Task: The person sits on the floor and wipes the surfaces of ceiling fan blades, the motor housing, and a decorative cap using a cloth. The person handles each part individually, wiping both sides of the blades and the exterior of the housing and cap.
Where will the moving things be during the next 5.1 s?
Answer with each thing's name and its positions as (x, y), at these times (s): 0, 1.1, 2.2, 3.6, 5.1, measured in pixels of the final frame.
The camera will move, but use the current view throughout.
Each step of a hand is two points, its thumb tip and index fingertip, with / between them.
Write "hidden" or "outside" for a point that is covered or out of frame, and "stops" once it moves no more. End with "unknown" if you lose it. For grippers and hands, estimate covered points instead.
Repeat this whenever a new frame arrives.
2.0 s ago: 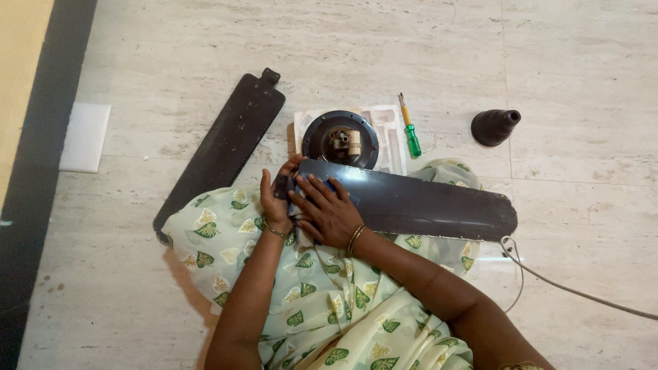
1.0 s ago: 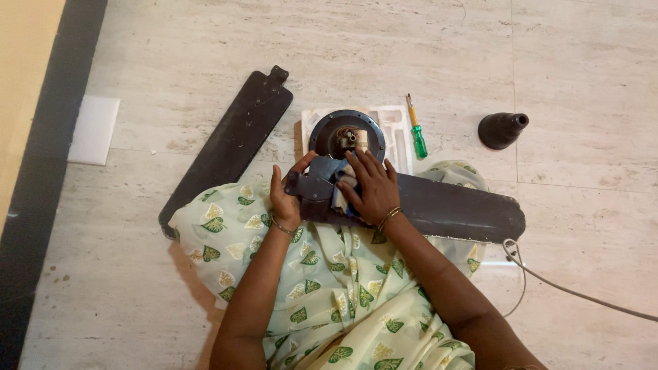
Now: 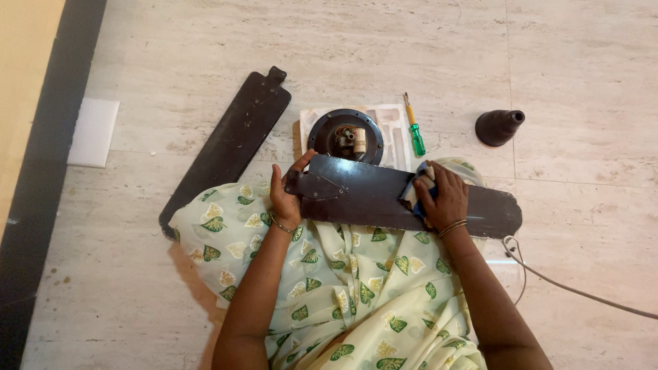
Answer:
blue and beige cloth: (421, 192) (437, 192) (491, 192) (383, 192) (334, 201)
left hand: (272, 164)/(312, 152) (272, 164)/(307, 150) (278, 161)/(308, 151) (284, 163)/(310, 150) (286, 163)/(312, 152)
right hand: (417, 182)/(428, 162) (438, 182)/(453, 162) (493, 183)/(514, 178) (382, 185)/(393, 158) (322, 217)/(330, 176)

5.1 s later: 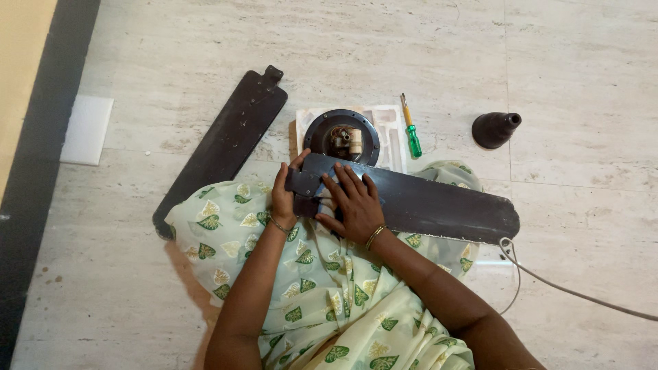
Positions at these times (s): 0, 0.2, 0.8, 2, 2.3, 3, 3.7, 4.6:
dark fan blade with gold ornament: (405, 202) (405, 202) (406, 202) (413, 204) (427, 200) (426, 201) (353, 214) (260, 215)
blue and beige cloth: (330, 200) (330, 200) (317, 192) (358, 206) (380, 206) (398, 205) (340, 237) (299, 235)
left hand: (281, 162)/(308, 151) (280, 162)/(306, 151) (286, 163)/(313, 154) (287, 164)/(315, 155) (295, 167)/(324, 162) (317, 177)/(322, 165) (338, 190)/(337, 161) (345, 196)/(326, 152)
right hand: (318, 217)/(326, 175) (318, 215)/(326, 174) (306, 216)/(313, 174) (352, 229)/(352, 189) (375, 229)/(378, 185) (393, 222)/(399, 185) (336, 242)/(321, 230) (306, 245)/(287, 220)

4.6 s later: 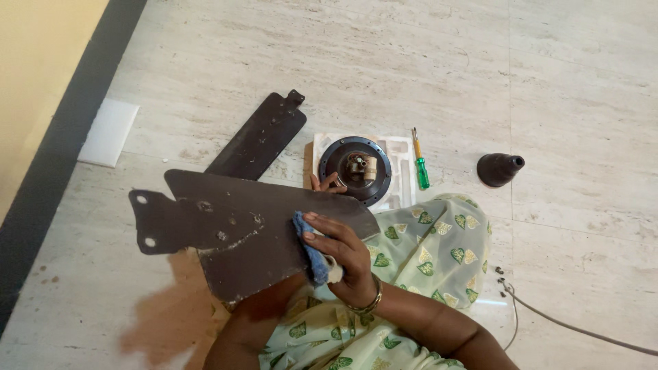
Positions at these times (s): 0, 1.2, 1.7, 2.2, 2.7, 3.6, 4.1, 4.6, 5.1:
dark fan blade with gold ornament: (272, 231) (234, 97) (263, 148) (254, 159) (245, 156) stops
blue and beige cloth: (317, 252) (371, 213) (364, 216) (362, 215) (363, 211) (371, 190) (351, 203) (329, 195) (315, 170)
left hand: (353, 221)/(338, 178) (286, 162)/(202, 135) (266, 184)/(241, 132) (251, 195)/(223, 151) (301, 188)/(285, 161) (334, 219)/(308, 175) (333, 218)/(306, 175) (323, 219)/(305, 176) (327, 219)/(306, 180)
right hand: (320, 263)/(309, 236) (370, 225)/(373, 207) (366, 230)/(370, 206) (360, 230)/(369, 204) (363, 225)/(372, 202) (369, 205)/(376, 183) (349, 223)/(354, 195) (334, 214)/(334, 187) (312, 184)/(320, 164)

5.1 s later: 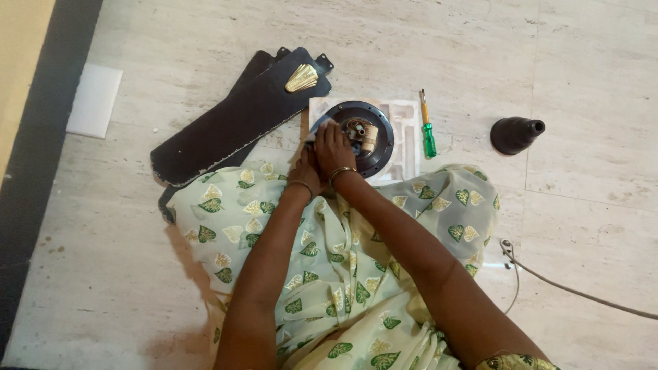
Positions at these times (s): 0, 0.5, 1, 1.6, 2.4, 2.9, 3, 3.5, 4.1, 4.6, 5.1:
blue and beige cloth: (321, 132) (331, 108) (360, 107) (385, 126) (369, 173) (370, 170) (370, 169) (371, 154) (385, 147) (536, 126) (517, 143)
round black fan motor housing: (356, 139) (357, 143) (356, 142) (355, 140) (354, 136) (356, 134) (356, 132) (360, 117) (376, 112) (368, 122) (368, 122)
white foam packing block: (363, 141) (363, 141) (363, 141) (363, 141) (363, 141) (365, 137) (365, 136) (369, 120) (386, 115) (379, 129) (379, 129)
dark cone-shaped fan cap: (514, 136) (514, 136) (514, 136) (514, 136) (514, 136) (514, 136) (514, 136) (514, 136) (514, 136) (505, 144) (487, 141)
left hand: (332, 184)/(311, 142) (340, 186)/(313, 139) (340, 185)/(314, 138) (337, 194)/(311, 137) (334, 188)/(309, 134) (335, 185)/(310, 135) (335, 183)/(311, 136) (335, 167)/(319, 129) (344, 172)/(322, 130) (322, 205)/(310, 173) (333, 194)/(328, 166)
right hand: (317, 146)/(326, 125) (334, 120)/(342, 117) (365, 115)/(363, 109) (394, 146)/(389, 128) (361, 191)/(377, 167) (374, 180)/(378, 163) (368, 181)/(377, 161) (380, 167)/(381, 149) (394, 158)/(395, 142) (532, 144)/(545, 133) (511, 153)/(525, 144)

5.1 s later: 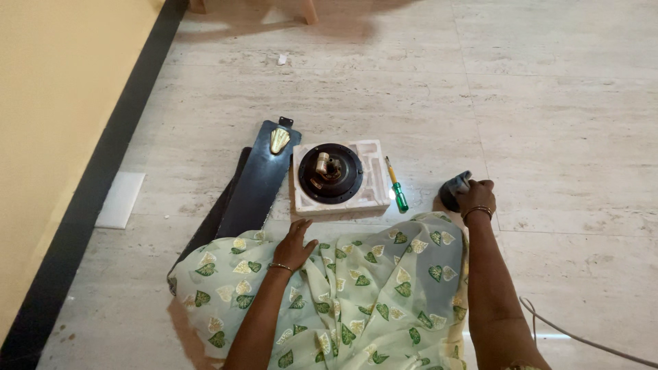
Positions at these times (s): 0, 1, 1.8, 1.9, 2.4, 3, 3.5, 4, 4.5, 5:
blue and beige cloth: (460, 183) (350, 222) (323, 242) (326, 240) (327, 240) (337, 234) (336, 234) (336, 236) (341, 235) (345, 233)
dark cone-shaped fan cap: (452, 195) (325, 233) (322, 244) (324, 242) (324, 243) (329, 233) (329, 227) stops
left hand: (316, 243)/(310, 221) (308, 227)/(316, 226) (312, 227)/(321, 232) (314, 228)/(321, 233) (315, 228)/(320, 233) (322, 232)/(322, 232) (321, 232)/(322, 233) (321, 232)/(321, 231) (320, 226)/(319, 224) (321, 228)/(321, 223)
right hand: (458, 191)/(467, 183) (350, 237)/(347, 215) (326, 264)/(325, 224) (323, 265)/(328, 223) (325, 265)/(329, 222) (327, 262)/(340, 220) (326, 261)/(337, 223) (325, 263)/(335, 221) (336, 261)/(344, 222) (344, 257)/(346, 220)

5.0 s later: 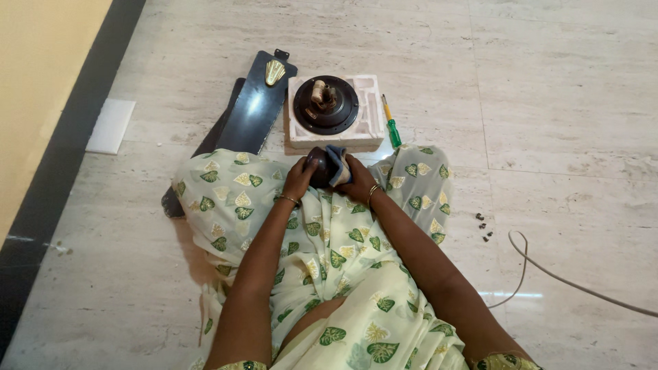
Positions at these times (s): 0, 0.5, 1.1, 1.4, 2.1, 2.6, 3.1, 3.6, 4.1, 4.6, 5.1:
blue and beige cloth: (337, 165) (341, 160) (356, 159) (364, 155) (287, 213) (237, 150) (418, 109) (362, 129) (324, 172) (312, 167) (321, 157)
dark cone-shaped fan cap: (322, 168) (314, 164) (330, 163) (326, 155) (242, 166) (210, 92) (341, 120) (335, 131) (319, 146) (318, 142) (317, 136)
left hand: (314, 161)/(315, 159) (304, 163)/(308, 154) (328, 161)/(328, 154) (324, 159)/(324, 149) (221, 215)/(235, 171) (225, 131)/(208, 102) (341, 152)/(322, 96) (324, 132)/(320, 117) (304, 125)/(309, 131) (296, 119)/(310, 125) (294, 118)/(309, 122)
right hand: (335, 188)/(339, 154) (329, 184)/(340, 152) (341, 177)/(353, 152) (351, 172)/(354, 158) (308, 226)/(258, 197) (251, 172)/(200, 120) (403, 121)/(417, 97) (346, 130)/(347, 144) (304, 175)/(308, 158) (298, 171)/(303, 149) (298, 164)/(305, 146)

